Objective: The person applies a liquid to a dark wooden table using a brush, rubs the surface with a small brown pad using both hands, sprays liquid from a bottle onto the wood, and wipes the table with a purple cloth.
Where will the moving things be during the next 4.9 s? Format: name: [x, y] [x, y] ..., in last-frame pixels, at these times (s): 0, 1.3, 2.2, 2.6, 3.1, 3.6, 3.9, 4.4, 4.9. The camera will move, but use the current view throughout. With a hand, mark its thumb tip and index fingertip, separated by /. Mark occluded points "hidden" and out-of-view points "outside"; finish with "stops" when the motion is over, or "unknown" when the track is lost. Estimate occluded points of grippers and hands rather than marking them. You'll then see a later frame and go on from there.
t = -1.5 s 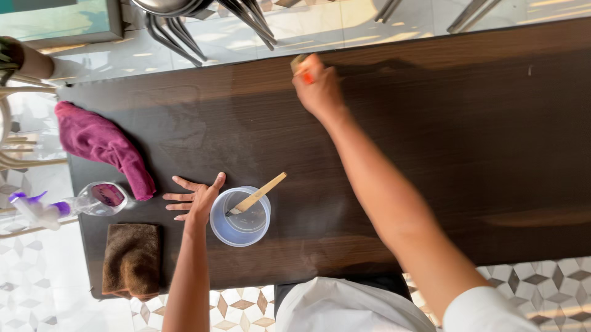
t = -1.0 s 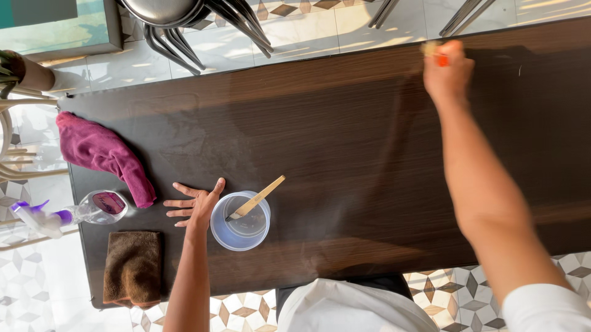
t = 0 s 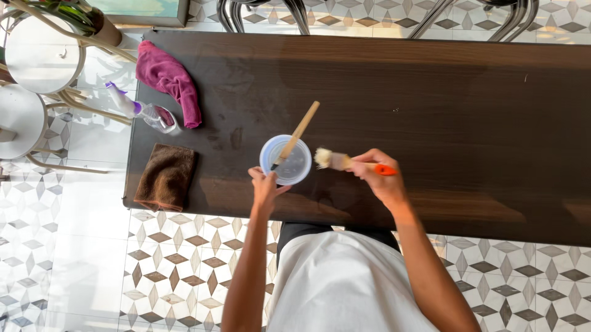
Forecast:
small brush with orange handle: [355, 164] [308, 172] stops
long wooden-handled brush: [295, 137] [380, 164] [408, 118] [399, 106] [442, 98] [459, 94] [449, 88] [443, 66] [376, 68]
clear plastic cup: [285, 160] [307, 173] [284, 160] [286, 162] stops
left hand: [275, 174]/[265, 170] [299, 184]/[287, 180] [267, 166]/[268, 169] [267, 168]/[270, 170] [269, 169]/[270, 170] [270, 170]/[270, 171] stops
right hand: [356, 166]/[355, 163] [398, 165]/[398, 167] [415, 123]/[413, 118] [405, 118]/[407, 112] [439, 107]/[447, 103] [453, 104]/[460, 100] [439, 97]/[449, 91] [431, 77]/[439, 71] [383, 68]/[385, 72]

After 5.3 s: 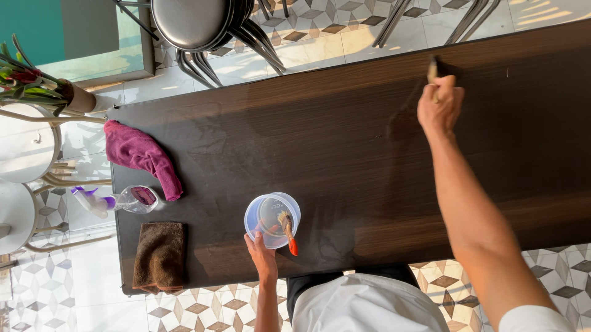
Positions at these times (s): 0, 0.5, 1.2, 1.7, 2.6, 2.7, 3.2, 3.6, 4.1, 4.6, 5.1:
long wooden-handled brush: [434, 80] [301, 93] [315, 92] [356, 80] [451, 93] [457, 93] [433, 115] [408, 148] [391, 123] [395, 115] [352, 132]
right hand: [433, 82]/[438, 81] [308, 90]/[306, 94] [320, 92]/[318, 95] [362, 82]/[362, 79] [460, 95]/[457, 95] [468, 95]/[465, 92] [439, 120]/[436, 119] [415, 160]/[414, 152] [396, 134]/[398, 127] [391, 125]/[397, 121] [357, 142]/[358, 138]

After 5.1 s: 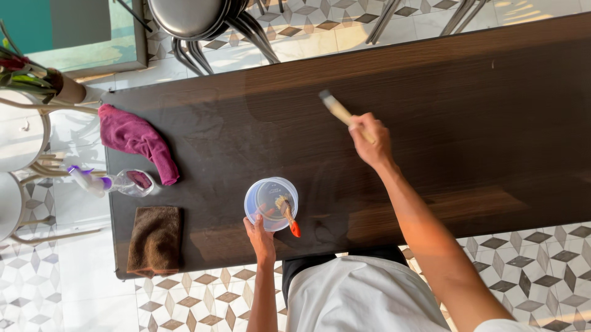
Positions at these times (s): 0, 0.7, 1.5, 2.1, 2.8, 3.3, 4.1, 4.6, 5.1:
long wooden-handled brush: [347, 117] [324, 136] [324, 139] [447, 108] [469, 62] [417, 66] [277, 94] [428, 61] [406, 102]
right hand: [352, 126]/[353, 123] [327, 143]/[329, 140] [328, 145]/[330, 145] [447, 113]/[449, 112] [466, 66]/[470, 65] [416, 73]/[418, 73] [281, 95]/[284, 93] [428, 67]/[432, 65] [404, 115]/[407, 114]

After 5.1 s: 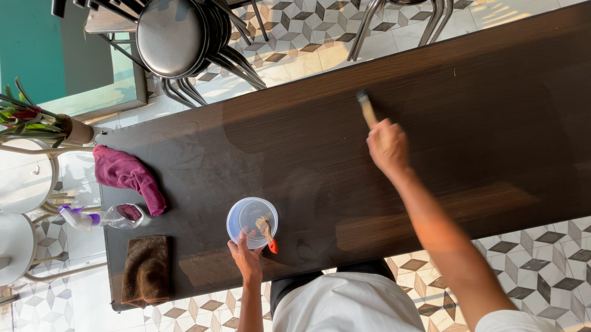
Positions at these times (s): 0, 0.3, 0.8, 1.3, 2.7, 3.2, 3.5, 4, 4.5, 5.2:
long wooden-handled brush: [371, 118] [352, 144] [382, 138] [366, 133] [253, 219] stops
clear plastic cup: [252, 223] [252, 222] [252, 223] [254, 223] [235, 214] stops
folded brown cloth: [146, 270] [146, 270] [146, 270] [146, 270] [146, 270] [148, 260] [141, 256] [243, 153] [255, 135] [257, 118]
left hand: [242, 232]/[241, 232] [242, 233]/[241, 232] [242, 233]/[241, 232] [242, 232]/[243, 231] [227, 236]/[228, 234] [164, 266]/[156, 290] [138, 261]/[129, 263] [227, 157]/[226, 151] [239, 139]/[238, 137] [265, 138]/[253, 120]
right hand: [372, 130]/[376, 130] [357, 153]/[359, 151] [386, 149]/[387, 147] [371, 141]/[371, 135] [295, 247]/[296, 220] [310, 236]/[312, 220] [324, 228]/[326, 216] [280, 148]/[283, 142] [284, 127]/[288, 117] [265, 139]/[257, 120]

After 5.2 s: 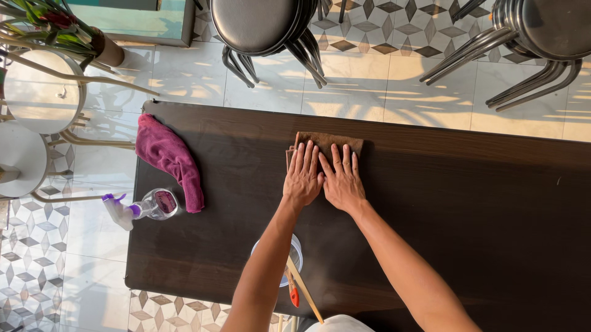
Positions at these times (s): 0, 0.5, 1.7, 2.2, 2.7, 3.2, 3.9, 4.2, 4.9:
folded brown cloth: [325, 154] [335, 154] [367, 172] [375, 164] [438, 171] [426, 150] [507, 157] [463, 195] [445, 137]
left hand: [322, 173]/[315, 148] [332, 172]/[326, 147] [361, 186]/[353, 155] [374, 172]/[361, 143] [424, 185]/[420, 152] [415, 164]/[408, 130] [490, 172]/[491, 140] [444, 209]/[444, 176] [429, 152]/[431, 118]
right hand: [323, 177]/[322, 153] [333, 177]/[333, 153] [356, 193]/[360, 164] [371, 179]/[373, 152] [419, 195]/[430, 161] [411, 174]/[419, 139] [481, 180]/[497, 147] [433, 215]/[454, 184] [427, 162]/[439, 126]

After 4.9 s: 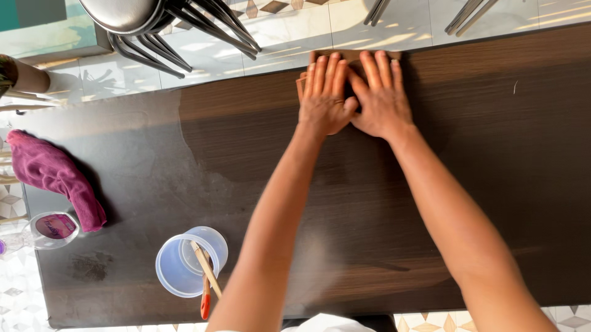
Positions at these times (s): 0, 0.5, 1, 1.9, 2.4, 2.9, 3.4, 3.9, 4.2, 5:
folded brown cloth: [351, 77] [344, 146] [252, 100] [228, 118] [226, 132] [320, 158] [304, 82] [268, 174] [256, 156] [340, 125]
left hand: [348, 100]/[340, 61] [334, 171]/[335, 133] [253, 121]/[237, 90] [232, 141]/[214, 110] [241, 154]/[212, 129] [327, 179]/[313, 139] [296, 102]/[284, 67] [268, 200]/[252, 169] [259, 175]/[237, 150] [347, 144]/[328, 109]
right hand: [349, 111]/[350, 68] [331, 174]/[343, 137] [254, 135]/[246, 94] [229, 152]/[218, 111] [231, 160]/[211, 131] [314, 184]/[319, 146] [291, 109]/[292, 70] [265, 204]/[251, 169] [254, 188]/[239, 152] [336, 157]/[338, 113]

